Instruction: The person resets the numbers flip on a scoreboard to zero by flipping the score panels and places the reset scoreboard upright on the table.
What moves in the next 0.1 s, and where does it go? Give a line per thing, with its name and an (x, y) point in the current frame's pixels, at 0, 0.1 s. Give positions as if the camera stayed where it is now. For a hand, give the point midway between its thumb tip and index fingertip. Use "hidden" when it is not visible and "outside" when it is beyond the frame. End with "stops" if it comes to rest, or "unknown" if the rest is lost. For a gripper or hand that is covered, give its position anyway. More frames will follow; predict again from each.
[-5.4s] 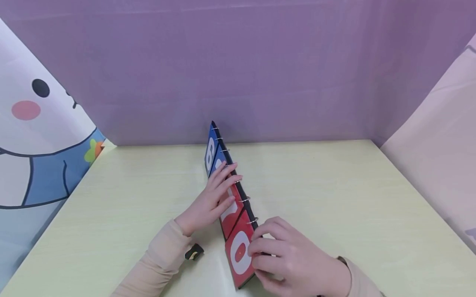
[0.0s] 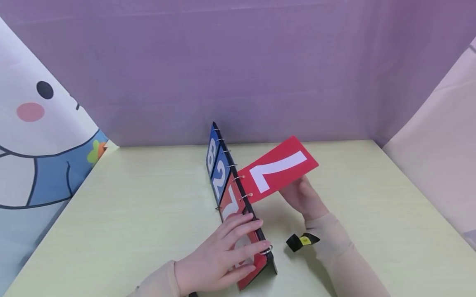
right hand: (286, 170) (274, 174)

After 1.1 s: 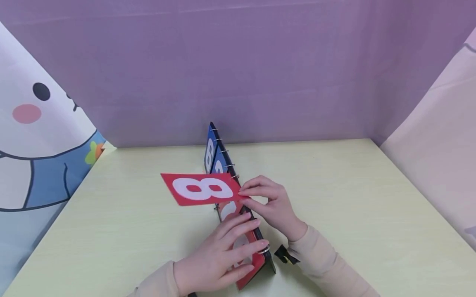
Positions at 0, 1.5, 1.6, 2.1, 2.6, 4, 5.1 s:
red 7/8 score card: (202, 189) (227, 205) stops
right hand: (238, 199) (260, 178) (260, 180) (246, 197) (251, 194) (257, 191) (263, 183)

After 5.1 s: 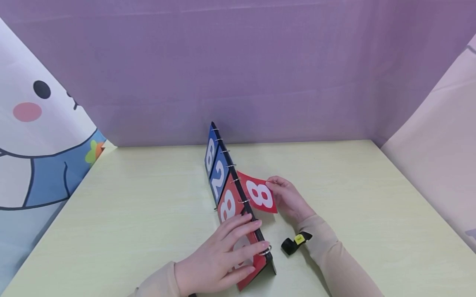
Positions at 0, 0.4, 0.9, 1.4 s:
red 8/9 score card: (258, 193) (265, 191) (274, 182) (278, 171)
right hand: (264, 183) (270, 179) (293, 157) (305, 160)

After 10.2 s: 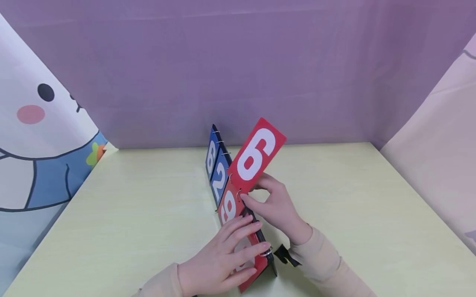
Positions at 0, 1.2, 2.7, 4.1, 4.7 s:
red 9/0 score card: (256, 155) (201, 205) (229, 205) stops
right hand: (239, 188) (234, 206) (251, 174) (255, 178) (257, 175)

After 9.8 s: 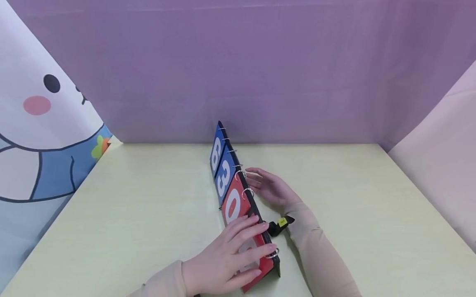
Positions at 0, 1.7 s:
right hand: (250, 170) (260, 167)

